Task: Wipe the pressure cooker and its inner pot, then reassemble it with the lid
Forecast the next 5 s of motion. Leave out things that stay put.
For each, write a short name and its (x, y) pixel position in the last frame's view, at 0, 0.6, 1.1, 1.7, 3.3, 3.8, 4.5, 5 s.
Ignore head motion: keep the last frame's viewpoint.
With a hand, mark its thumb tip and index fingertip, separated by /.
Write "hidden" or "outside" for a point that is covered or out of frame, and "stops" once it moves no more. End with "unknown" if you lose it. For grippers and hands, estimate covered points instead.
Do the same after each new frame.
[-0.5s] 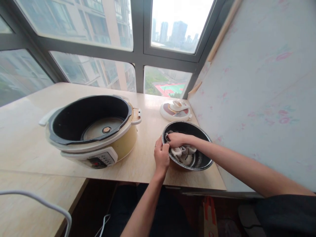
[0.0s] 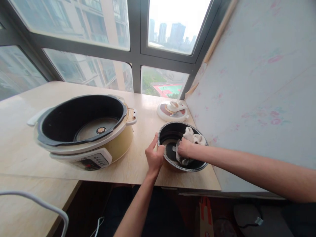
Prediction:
black-lined metal inner pot: (183, 147) (183, 146) (183, 146) (181, 147) (222, 152) (139, 52) (48, 95) (68, 105)
cream patterned cloth: (191, 144) (183, 138) (181, 158) (239, 159) (168, 168) stops
left hand: (161, 145)/(157, 133) (162, 146)/(157, 133) (161, 145)/(157, 133) (163, 145)/(164, 136) (168, 138)/(168, 123) unknown
right hand: (181, 155)/(179, 157) (168, 140)/(167, 142) (174, 152)/(166, 153) (230, 145)/(232, 139) unknown

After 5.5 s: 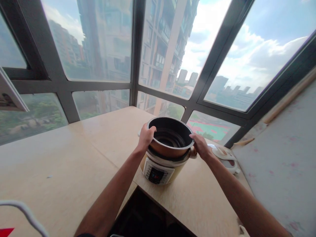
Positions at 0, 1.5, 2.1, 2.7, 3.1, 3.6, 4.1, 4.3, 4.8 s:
gold and white pressure cooker body: (163, 165) (163, 165) (166, 159) stops
left hand: (155, 129)/(154, 126) (149, 138)/(148, 128) (145, 140)/(146, 133) (144, 142)/(146, 134) stops
right hand: (190, 134)/(193, 139) (187, 143)/(183, 138) (190, 141)/(184, 140) (194, 148)/(191, 142) (193, 147)/(196, 146) (193, 147)/(197, 146) stops

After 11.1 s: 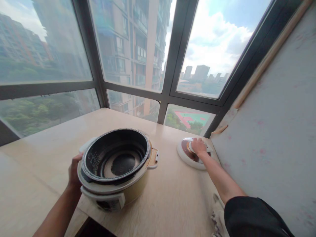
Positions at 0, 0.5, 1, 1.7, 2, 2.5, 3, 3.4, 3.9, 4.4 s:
gold and white pressure cooker body: hidden hidden (116, 179) (116, 180) (112, 184) (113, 188) (109, 192) (110, 194) stops
white and copper cooker lid: (194, 153) (192, 156) (191, 161) (182, 147) (148, 144) (119, 144) (118, 151) (120, 154) (117, 156) (115, 156)

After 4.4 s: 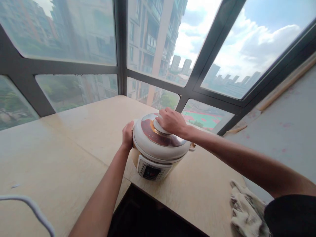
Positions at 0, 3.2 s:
gold and white pressure cooker body: (156, 165) (242, 188)
white and copper cooker lid: (161, 135) (252, 160)
left hand: (134, 120)/(135, 127) (213, 144)/(210, 149)

